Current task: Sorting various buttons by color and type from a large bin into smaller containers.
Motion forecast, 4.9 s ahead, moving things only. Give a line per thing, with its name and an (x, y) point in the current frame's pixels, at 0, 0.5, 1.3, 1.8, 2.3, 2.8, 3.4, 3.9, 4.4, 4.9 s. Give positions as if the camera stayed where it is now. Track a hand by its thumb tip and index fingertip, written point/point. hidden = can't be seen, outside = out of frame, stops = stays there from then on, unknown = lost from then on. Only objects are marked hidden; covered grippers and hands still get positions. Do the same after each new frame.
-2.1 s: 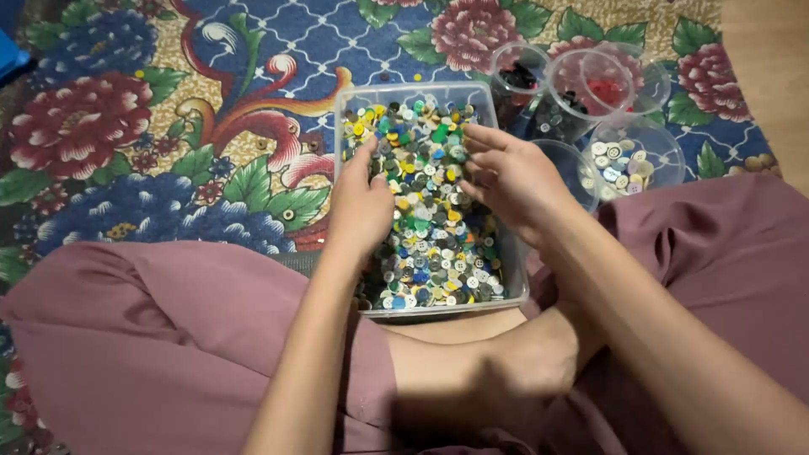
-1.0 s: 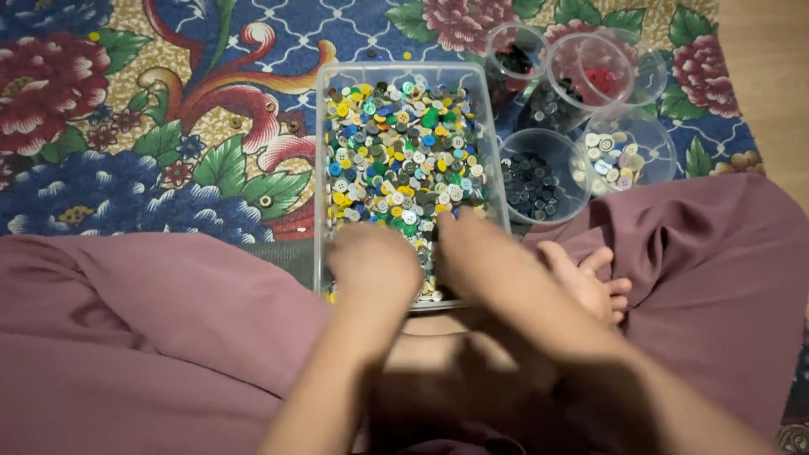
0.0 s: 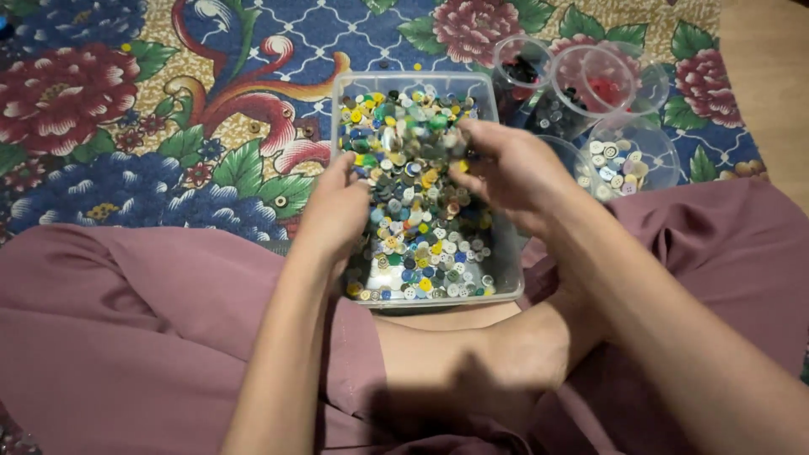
left hand: (358, 187)/(343, 155) (352, 231)/(363, 220) (374, 253)/(393, 249) (367, 244)/(391, 257) (384, 238)/(387, 242) (416, 196)/(424, 160) (423, 193)/(427, 170) (420, 203)/(416, 196) (369, 173)/(359, 134) (353, 152)/(350, 129)
right hand: (471, 121)/(459, 119) (463, 219)/(451, 204) (414, 267)/(408, 267) (402, 275)/(405, 274) (492, 184)/(490, 180) (482, 169)/(484, 152) (461, 161)/(477, 148) (531, 156)/(543, 126) (458, 152)/(462, 109) (413, 238)/(410, 242)

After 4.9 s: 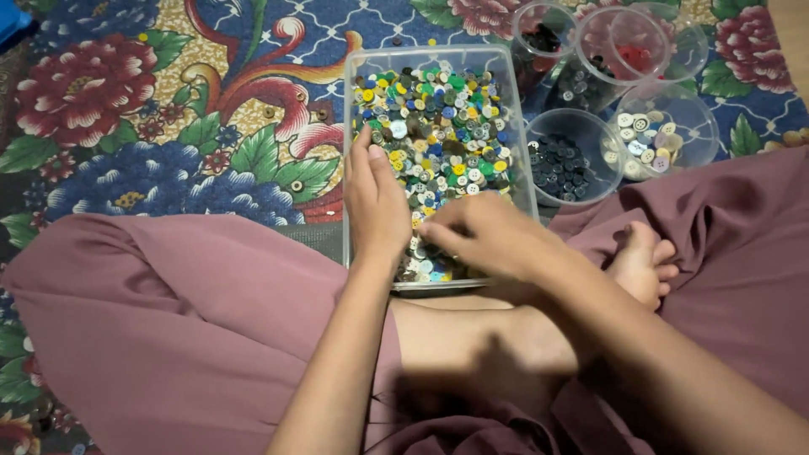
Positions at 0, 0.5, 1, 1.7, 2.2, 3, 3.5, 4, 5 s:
left hand: (371, 146)/(368, 124) (373, 149)/(365, 129) (365, 143)/(374, 129) (378, 143)/(382, 135) (381, 144)/(384, 135) (382, 146)/(389, 139) (389, 143)/(388, 128) (393, 147)/(386, 133) (390, 153)/(389, 135)
right hand: (434, 231)/(430, 236) (423, 147)/(438, 120) (462, 191)/(447, 181) (455, 163)/(459, 146) (451, 150)/(454, 136) (534, 109)/(536, 115) (435, 161)/(462, 128) (494, 149)/(502, 135) (514, 127)/(522, 123)

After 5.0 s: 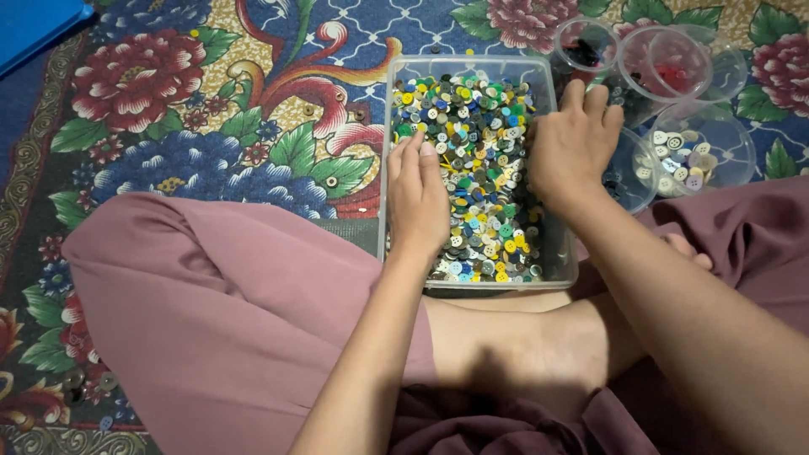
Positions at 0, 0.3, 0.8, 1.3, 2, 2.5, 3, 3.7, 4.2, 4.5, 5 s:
left hand: (426, 150)/(423, 134) (425, 152)/(423, 136) (481, 167)/(490, 157) (503, 204)/(497, 167) (417, 139)/(414, 125) (414, 151)/(417, 92) (470, 154)/(408, 106) (428, 136)/(408, 123) (397, 123)/(397, 122) (436, 129)/(426, 122) (425, 91)/(421, 93)
right hand: (542, 134)/(550, 130) (531, 135)/(535, 129) (618, 57)/(626, 39) (515, 136)/(503, 127) (513, 150)/(504, 147) (505, 157)/(502, 150) (480, 151)/(478, 141) (482, 108)/(497, 82) (439, 207)/(431, 208) (485, 134)/(474, 125) (482, 96)/(473, 119)

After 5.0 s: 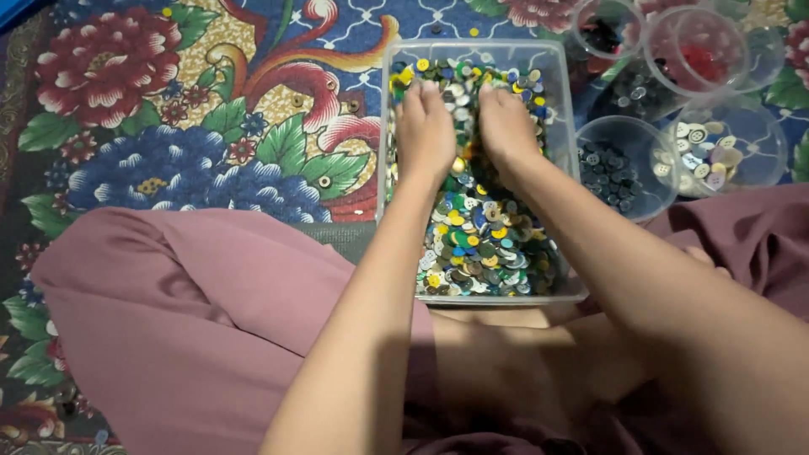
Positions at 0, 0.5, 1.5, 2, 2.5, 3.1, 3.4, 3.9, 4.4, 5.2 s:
handful of mixed buttons: (461, 107) (461, 142) hidden hidden hidden hidden hidden hidden hidden hidden
left hand: (426, 87)/(421, 85) (410, 105)/(448, 102) (442, 195)/(443, 181) (486, 176)/(472, 175) (537, 163)/(535, 161) (406, 158)/(416, 135) (398, 165)/(416, 148) (397, 167)/(417, 154) (395, 167)/(422, 150) (429, 166)/(426, 149)
right hand: (490, 89)/(480, 113) (499, 93)/(463, 111) (530, 206)/(513, 190) (573, 154)/(570, 122) (573, 155)/(568, 148) (510, 184)/(493, 172) (478, 179)/(507, 154) (432, 295)/(407, 270) (516, 211)/(499, 178) (533, 160)/(525, 151)

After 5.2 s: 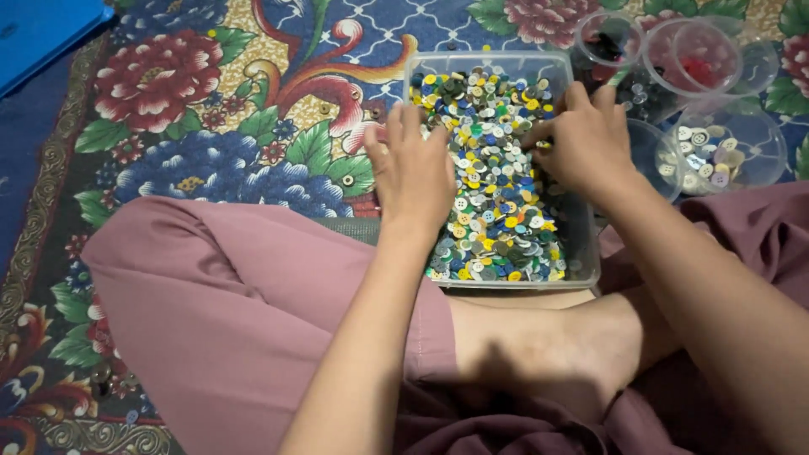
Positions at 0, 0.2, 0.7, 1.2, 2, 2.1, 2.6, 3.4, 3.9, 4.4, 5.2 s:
left hand: (440, 155)/(438, 140) (498, 141)/(490, 128) (484, 138)/(482, 135) (500, 131)/(496, 132) (339, 148)/(342, 138) (341, 145)/(352, 141) (322, 153)/(321, 135) (397, 153)/(403, 134) (347, 144)/(370, 136) (368, 138)/(384, 131) (447, 183)/(451, 147)
right hand: (539, 152)/(531, 143) (535, 146)/(537, 141) (538, 113)/(539, 105) (518, 109)/(517, 109) (368, 133)/(376, 133) (358, 148)/(368, 150) (438, 124)/(411, 100) (432, 132)/(437, 129) (433, 94)/(428, 94) (471, 165)/(457, 160) (520, 163)/(513, 149)

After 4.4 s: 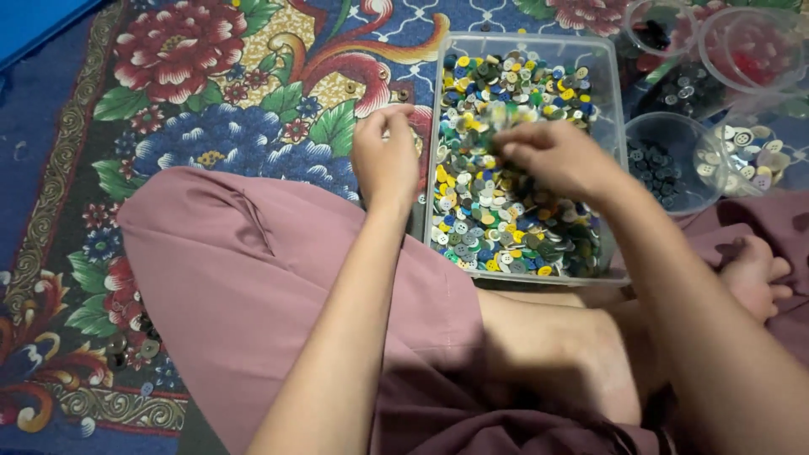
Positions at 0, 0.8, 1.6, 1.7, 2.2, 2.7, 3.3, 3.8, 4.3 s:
left hand: (400, 118)/(415, 112) (479, 170)/(484, 132) stops
right hand: (507, 152)/(490, 146) (554, 153)/(547, 139) (549, 157)/(541, 144) (550, 157)/(542, 144) (549, 156)/(542, 145) (551, 157)/(541, 146) (506, 139)/(502, 116) (527, 136)/(523, 132) (785, 150)/(778, 143)

